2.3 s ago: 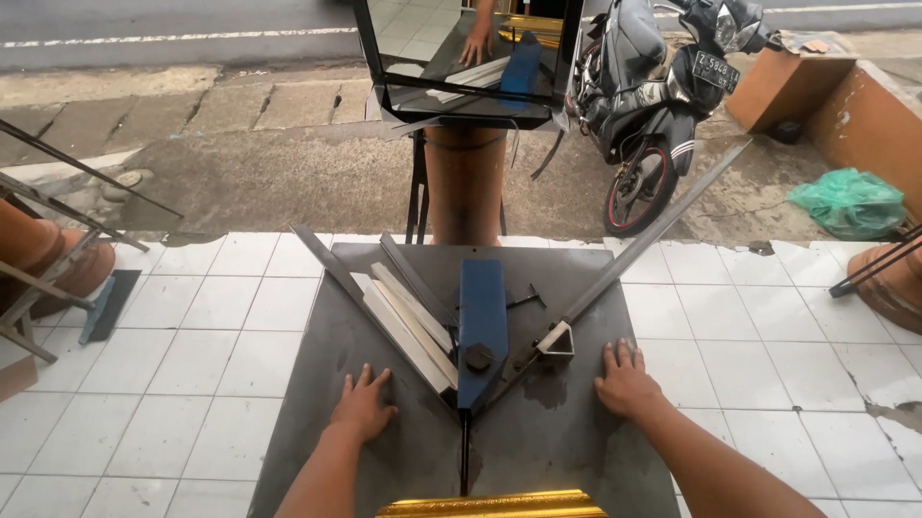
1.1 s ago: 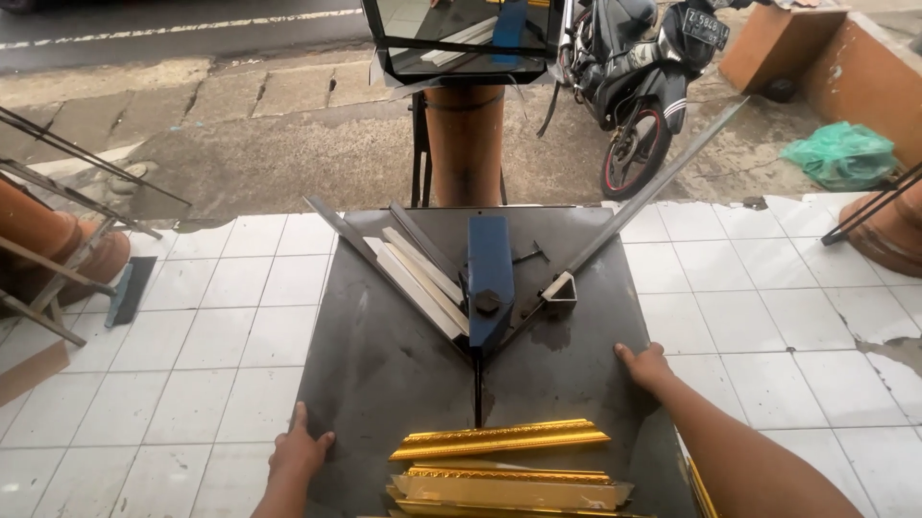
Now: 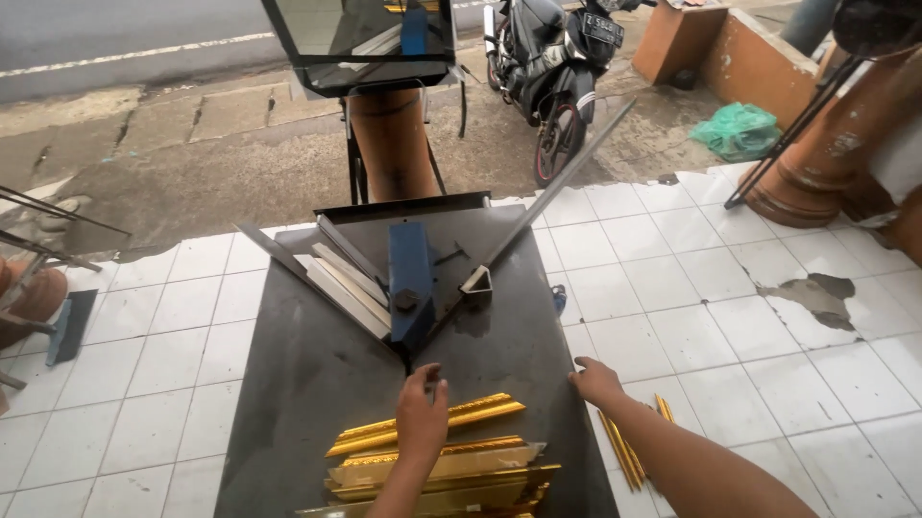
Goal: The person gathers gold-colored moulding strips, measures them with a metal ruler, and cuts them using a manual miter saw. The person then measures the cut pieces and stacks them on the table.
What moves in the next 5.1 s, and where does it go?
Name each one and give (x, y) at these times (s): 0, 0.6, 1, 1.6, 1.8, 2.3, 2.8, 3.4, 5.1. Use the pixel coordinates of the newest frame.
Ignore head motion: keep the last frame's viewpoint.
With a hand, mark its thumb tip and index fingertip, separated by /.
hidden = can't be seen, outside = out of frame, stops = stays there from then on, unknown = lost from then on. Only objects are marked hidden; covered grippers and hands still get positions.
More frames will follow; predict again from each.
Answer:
left hand: (443, 379)/(442, 369) (619, 369)/(621, 375) (664, 412)/(627, 402) outside outside (588, 497)/(566, 476) (570, 504)/(547, 483) outside (442, 446)/(452, 452)
right hand: (571, 368)/(578, 356) (634, 397)/(617, 388) (674, 429)/(643, 413) outside outside/(605, 514) (557, 454)/(546, 430) (547, 456)/(541, 443) outside (537, 398)/(537, 400)

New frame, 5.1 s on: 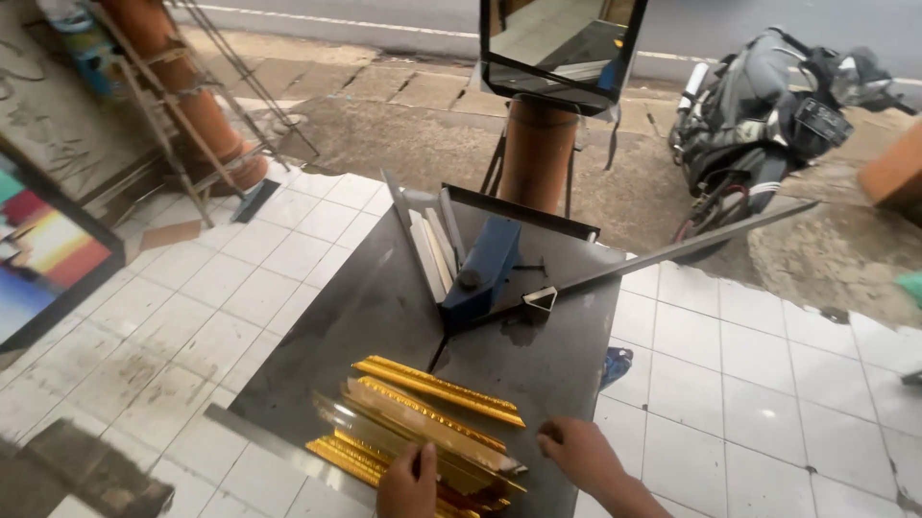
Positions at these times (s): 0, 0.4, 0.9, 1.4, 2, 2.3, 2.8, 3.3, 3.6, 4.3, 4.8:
gold moulding strip: (438, 390) (433, 392) (396, 332) (398, 293) (408, 287) (408, 288) (407, 288) (418, 273) (424, 264) (411, 291) (408, 296)
miter saw sliding table with blue guard: (439, 353) (439, 353) (439, 353) (439, 353) (439, 353) (445, 336) (443, 338) (453, 314) (457, 304) (442, 333) (442, 333)
left hand: (433, 430)/(440, 442) (432, 444)/(432, 423) (404, 377)/(402, 358) (417, 325)/(408, 306) (424, 328)/(413, 292) (419, 329)/(412, 291) (419, 330)/(412, 294) (429, 312)/(422, 279) (436, 301)/(429, 269) (416, 325)/(422, 301) (409, 317)/(424, 304)
right hand: (541, 443)/(542, 447) (502, 432)/(509, 413) (440, 382)/(456, 381) (483, 368)/(511, 348) (484, 364)/(516, 346) (487, 368)/(517, 351) (487, 369)/(517, 350) (497, 349)/(525, 332) (502, 336)/(529, 321) (490, 367)/(520, 348) (489, 365)/(519, 347)

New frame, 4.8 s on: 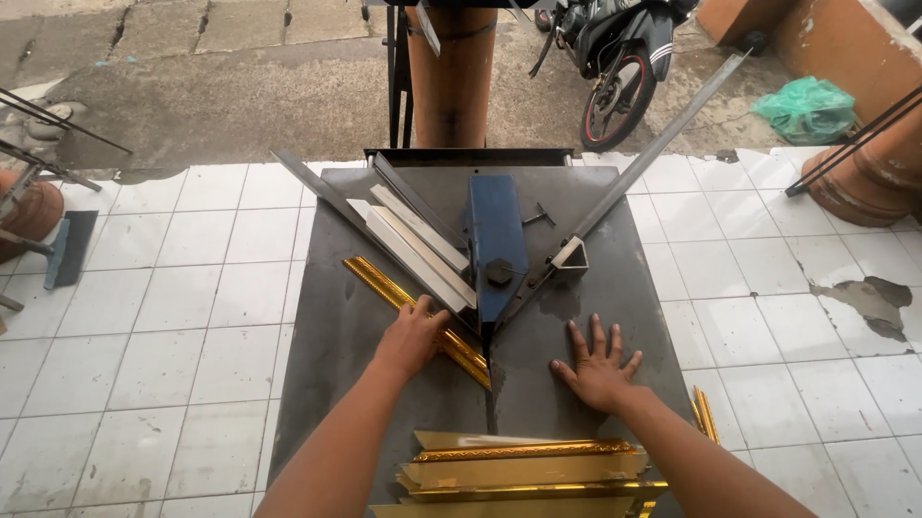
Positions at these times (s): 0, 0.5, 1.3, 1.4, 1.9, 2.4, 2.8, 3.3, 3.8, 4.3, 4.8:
gold moulding strip: (416, 319) (421, 311) (421, 315) (421, 314) (419, 315) (420, 265) (421, 293) (419, 315) (394, 378) (399, 372) (410, 342)
miter saw sliding table with blue guard: (487, 348) (487, 348) (487, 348) (487, 348) (486, 354) (482, 292) (486, 329) (488, 354) stops
left hand: (430, 346)/(443, 321) (465, 377)/(445, 328) (463, 382)/(445, 330) (464, 382)/(446, 330) (458, 380)/(446, 331) (448, 328)/(445, 284) (449, 359)/(445, 309) (452, 364)/(450, 330) (460, 384)/(448, 374) (456, 382)/(446, 373) (475, 371)/(446, 335)
right hand: (552, 361)/(571, 323) (552, 363)/(570, 323) (553, 365)/(572, 327) (553, 365)/(571, 327) (554, 365)/(571, 327) (547, 313)/(564, 281) (551, 341)/(568, 306) (554, 358)/(571, 321) (520, 362)/(507, 353) (528, 343)/(537, 375) (500, 383)/(510, 401)

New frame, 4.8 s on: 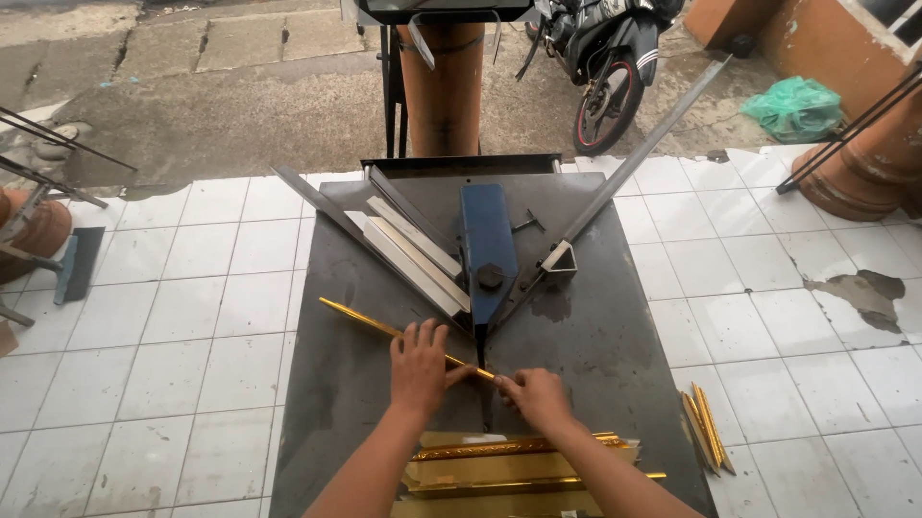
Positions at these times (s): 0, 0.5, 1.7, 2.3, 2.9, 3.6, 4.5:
gold moulding strip: (409, 340) (404, 325) (419, 316) (419, 270) (417, 308) (420, 268) (402, 350)
miter saw sliding table with blue guard: (481, 351) (481, 351) (481, 350) (479, 295) (481, 341) (480, 295) (482, 349)
left hand: (471, 365)/(443, 332) (452, 363)/(416, 329) (448, 363)/(427, 319) (441, 317)/(428, 275) (443, 361)/(427, 313) (445, 315)/(428, 276) (426, 371)/(431, 350)
right hand: (495, 376)/(505, 394) (535, 353)/(541, 340) (543, 348)/(559, 312) (534, 303)/(552, 271) (540, 345)/(558, 307) (533, 304)/(551, 271) (539, 352)/(551, 323)

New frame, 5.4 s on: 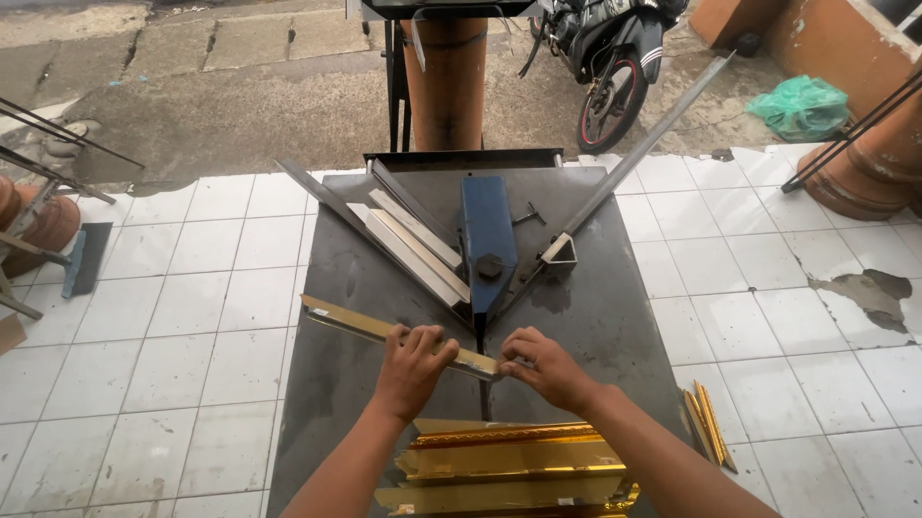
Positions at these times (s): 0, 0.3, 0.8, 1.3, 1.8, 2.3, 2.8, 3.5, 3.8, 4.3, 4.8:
gold moulding strip: (401, 337) (406, 338) (393, 338) (380, 264) (444, 390) outside outside outside outside (445, 413) (409, 338)
long metal ruler: hidden hidden hidden hidden outside outside outside outside outside (597, 430) (522, 375)
left hand: (450, 353)/(448, 351) (449, 347)/(448, 346) (432, 339)/(427, 340) (383, 212)/(370, 219) (372, 364)/(375, 375) outside outside outside outside (349, 409)/(402, 395) (336, 320)/(372, 317)
right hand: (498, 365)/(504, 367) (508, 341)/(508, 354) (572, 309)/(565, 331) (548, 293)/(542, 321) (561, 356)/(561, 336) (596, 490)/(614, 488) outside outside outside/(674, 513) (639, 427)/(667, 426) (613, 369)/(626, 402)

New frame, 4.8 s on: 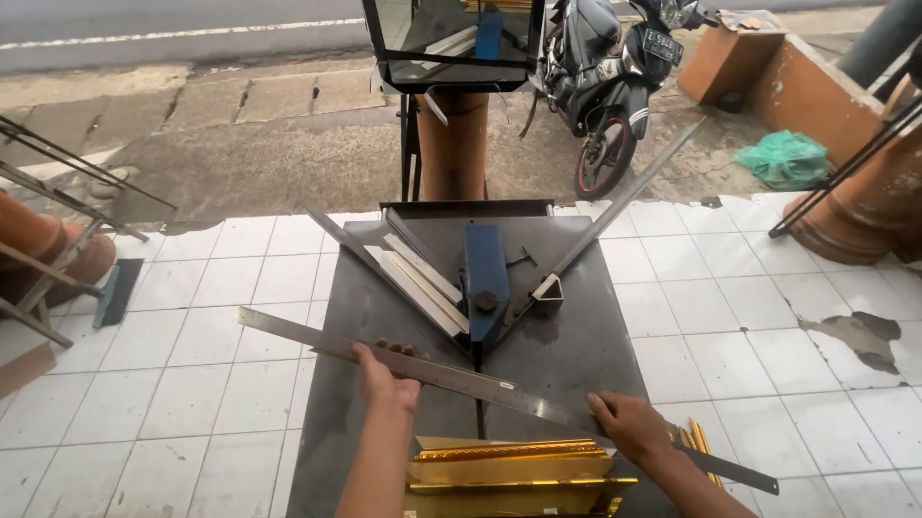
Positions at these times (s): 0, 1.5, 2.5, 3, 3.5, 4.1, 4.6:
gold moulding strip: (415, 364) (434, 382) (412, 343) (419, 346) (423, 335) (419, 337) (414, 334)
long metal ruler: (511, 399) (502, 379) (474, 362) (497, 362) (533, 367) (522, 364) (515, 360)
small dark pen: hidden hidden (505, 355) (507, 348) (516, 339) (523, 342) (528, 343)
left hand: (354, 346)/(385, 345) (365, 378)/(389, 367) (383, 340)/(391, 332) (365, 317)/(385, 330) (384, 317)/(387, 310) (370, 324)/(383, 315) (354, 332)/(383, 315)
right hand: (592, 396)/(604, 426) (460, 297)/(467, 275) (482, 367)/(484, 376) (492, 356)/(492, 371) (504, 353)/(493, 343) (513, 357)/(497, 356) (507, 358)/(516, 366)

